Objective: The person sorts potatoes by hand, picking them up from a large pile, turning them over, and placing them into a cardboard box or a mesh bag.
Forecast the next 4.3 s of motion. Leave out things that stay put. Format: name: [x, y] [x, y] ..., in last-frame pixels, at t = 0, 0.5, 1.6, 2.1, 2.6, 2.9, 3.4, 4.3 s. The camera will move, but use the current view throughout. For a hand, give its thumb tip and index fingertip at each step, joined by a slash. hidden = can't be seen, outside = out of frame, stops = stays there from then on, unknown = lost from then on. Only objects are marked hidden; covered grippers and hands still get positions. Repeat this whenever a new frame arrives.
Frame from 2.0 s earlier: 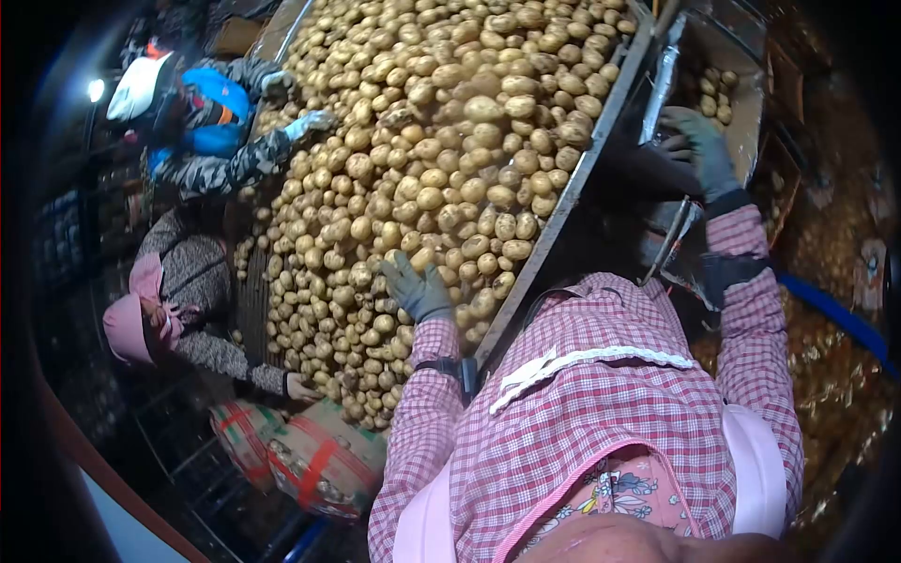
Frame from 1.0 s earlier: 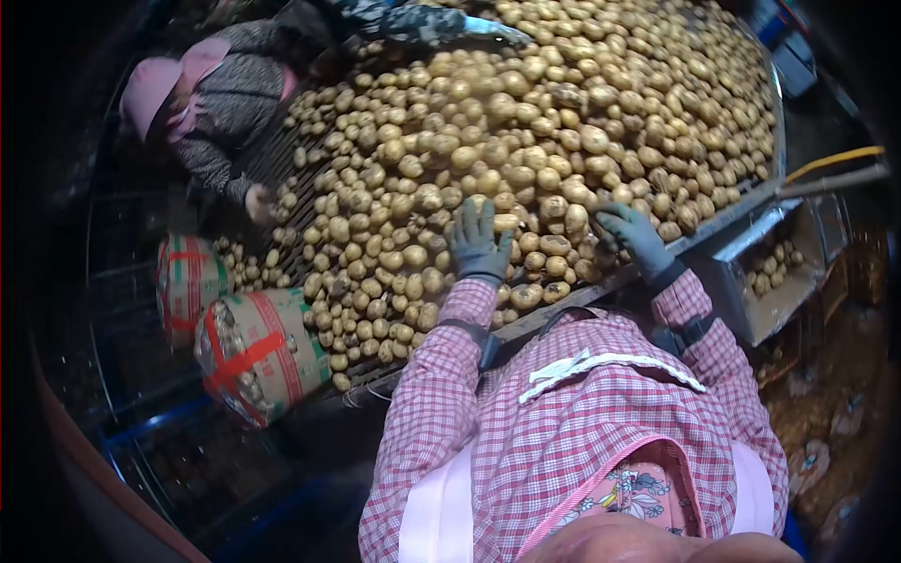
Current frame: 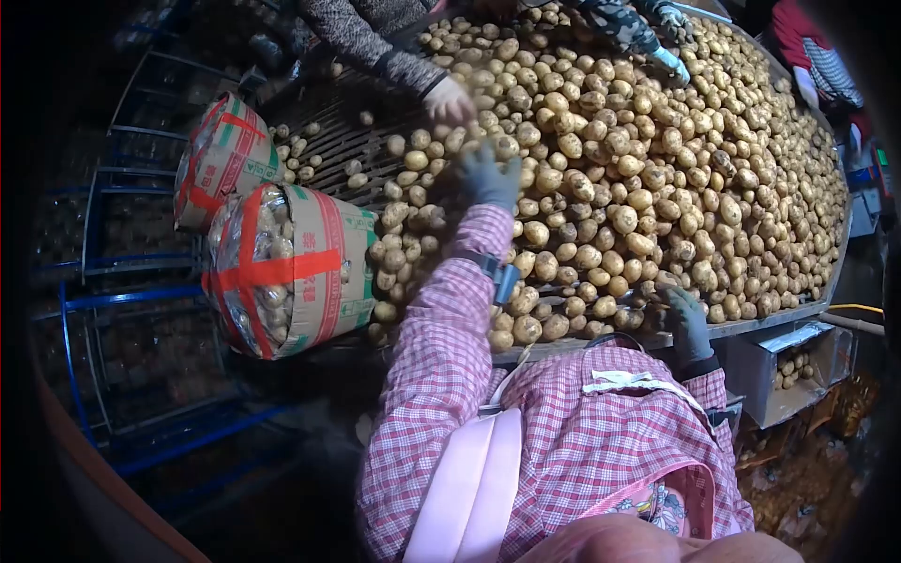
brownish potato: hidden [614, 272] [672, 330] [708, 363] [752, 436] [762, 469] hidden hidden
yellow potato: hidden hidden [671, 279] [719, 336] [766, 422] [775, 460] hidden hidden
left hand: [519, 163]/[486, 135] [605, 244]/[607, 222] [663, 285]/[668, 264] [719, 340]/[716, 327] [723, 292]/[724, 270] [663, 248]/[665, 224] [676, 279]/[680, 248] [542, 224]/[511, 195]
right hand: [671, 295]/[661, 287] [625, 247]/[605, 250] [680, 295]/[664, 291] [723, 335]/[705, 332] [773, 431]/[768, 415] [783, 465]/[776, 457] [800, 352]/[796, 338] [640, 277]/[624, 269]

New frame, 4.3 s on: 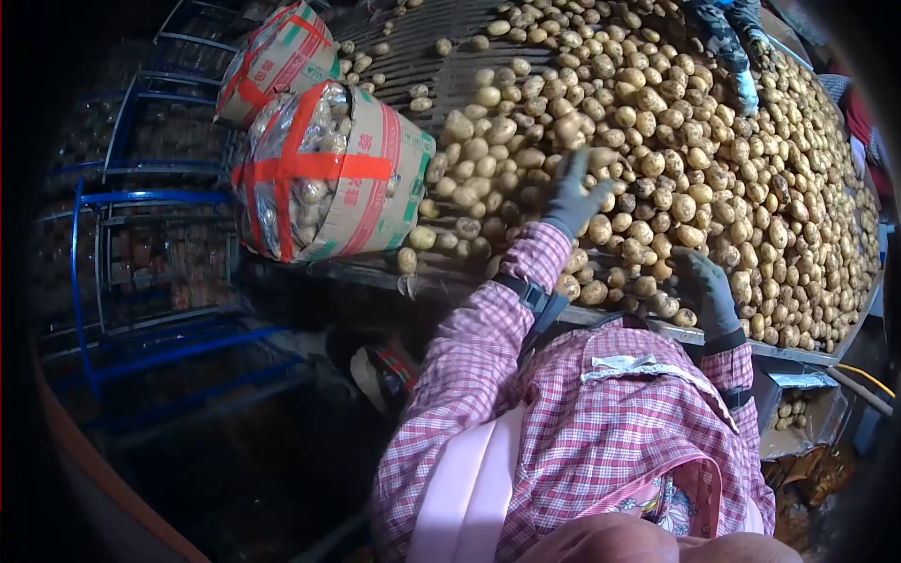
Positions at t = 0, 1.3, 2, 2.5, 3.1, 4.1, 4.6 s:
left hand: [612, 184]/[586, 149] [449, 178]/[424, 172] [595, 133]/[569, 113] [481, 102]/[458, 97] [508, 177]/[489, 150] [728, 178]/[696, 127] [742, 147]/[732, 130]
right hand: [694, 261]/[678, 251] [656, 273]/[642, 268] [630, 272]/[618, 267] [638, 291]/[626, 285] [586, 289]/[572, 276] [707, 236]/[695, 199] [799, 197]/[793, 182]

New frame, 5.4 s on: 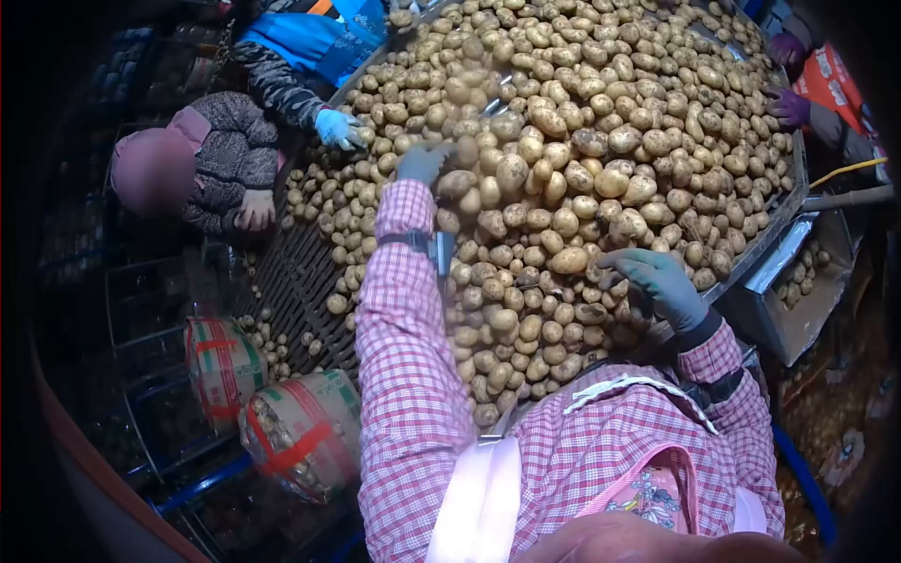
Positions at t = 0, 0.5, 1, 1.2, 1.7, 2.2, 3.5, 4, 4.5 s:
yellow potato: hidden [578, 244] [678, 278] [686, 286] [703, 308] [636, 364] [758, 382] [814, 332] hidden
yellow potato: hidden hidden hidden hidden [623, 180] [636, 311] [775, 354] [828, 311] hidden
large mottled potato: hidden hidden hidden hidden hidden hidden [479, 170] [552, 199] [631, 281]
left hand: [453, 143]/[444, 150] [570, 228]/[562, 228] [577, 163]/[570, 143] [575, 153]/[565, 140] [631, 192]/[615, 162] [619, 311]/[628, 291] [491, 179]/[467, 151] [533, 180]/[566, 201] [608, 258]/[630, 285]
right hand: [626, 260]/[606, 262] [577, 250]/[562, 227] [671, 249]/[663, 261] [677, 276]/[668, 266] [697, 271]/[676, 268] [634, 318]/[609, 325] [788, 355]/[763, 344] [836, 317]/[824, 310] [628, 310]/[626, 255]

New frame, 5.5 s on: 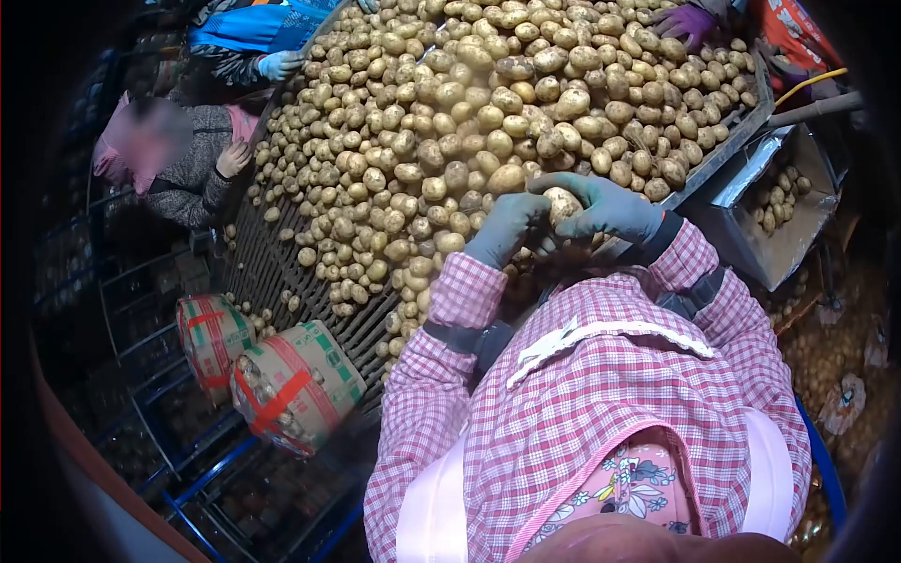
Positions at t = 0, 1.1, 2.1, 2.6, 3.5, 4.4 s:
large mottled potato: [560, 207] [620, 199] [640, 186] [793, 223] hidden hidden
left hand: [543, 202]/[556, 215] [554, 130]/[544, 102] [592, 123]/[596, 109] [595, 119]/[599, 94] [486, 110]/[433, 79] [495, 50]/[482, 33]
right hand: [560, 229]/[535, 189] [611, 181]/[597, 180] [629, 140]/[602, 138] [807, 190]/[809, 179] [570, 84]/[588, 44] [648, 84]/[638, 77]

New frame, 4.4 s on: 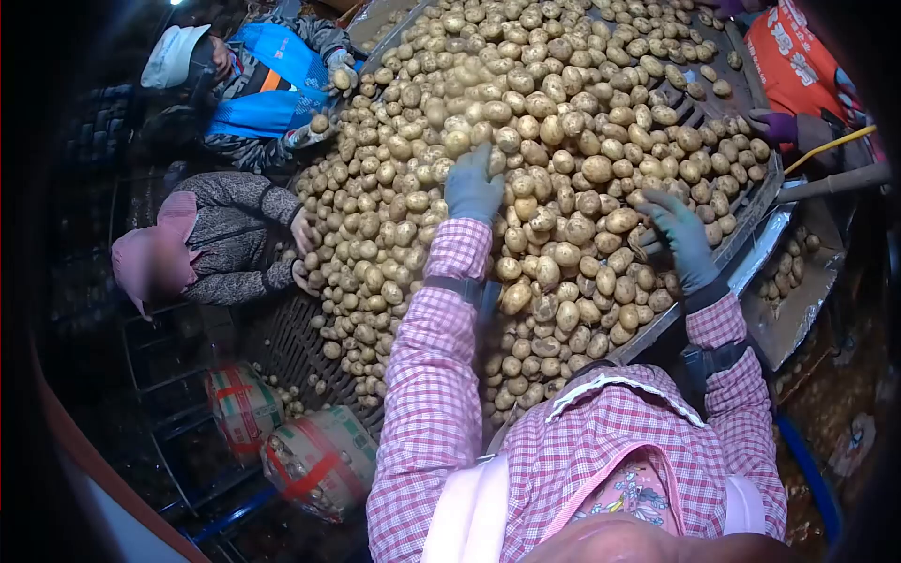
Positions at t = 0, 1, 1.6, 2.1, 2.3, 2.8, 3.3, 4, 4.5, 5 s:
large blemished potato: hidden [608, 283] [632, 314] [734, 346] [776, 344] [802, 401] hidden hidden hidden hidden
round yellow potato: hidden hidden [610, 275] [741, 307] [770, 301] hidden hidden hidden hidden hidden
yellow potato: hidden hidden hidden hidden hidden hidden hidden [485, 191] [482, 243] [560, 267]
left hand: [499, 169]/[485, 147] [472, 156]/[459, 144] [567, 275]/[571, 305] [517, 271]/[505, 248] [524, 277]/[511, 251] [522, 275]/[510, 250] [530, 280]/[512, 253] [542, 289]/[530, 249] [395, 195]/[385, 182] [422, 162]/[437, 137]
right hand: [653, 208]/[644, 195] [594, 244]/[574, 244] [628, 274]/[605, 258] [748, 318]/[744, 296] [799, 327]/[799, 313] [823, 394]/[821, 381] [777, 299]/[763, 277] [468, 201]/[467, 178] [484, 240]/[470, 232] [541, 241]/[524, 226]

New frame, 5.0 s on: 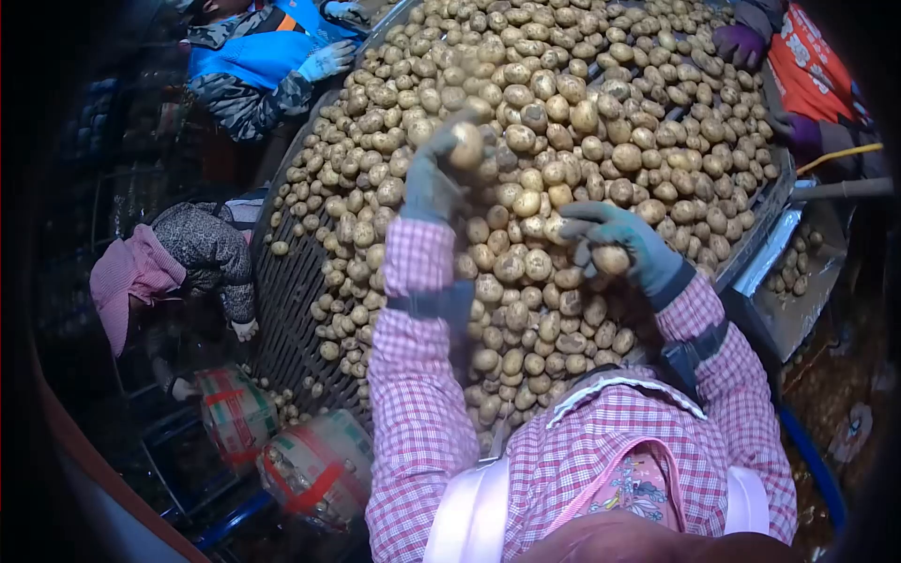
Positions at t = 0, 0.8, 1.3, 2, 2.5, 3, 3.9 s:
brownish potato: hidden hidden hidden hidden hidden [562, 270] [658, 318]
left hand: [455, 136]/[469, 111] [514, 268]/[512, 247] [545, 251]/[540, 228] [555, 244]/[528, 208] [421, 202]/[394, 183] [437, 150]/[428, 139] [625, 269]/[630, 246]
right hand: [593, 230]/[567, 214] [824, 267]/[825, 245] [577, 179]/[571, 168] [586, 188]/[576, 174] [599, 200]/[588, 192] [552, 253]/[539, 261] [640, 315]/[614, 297]

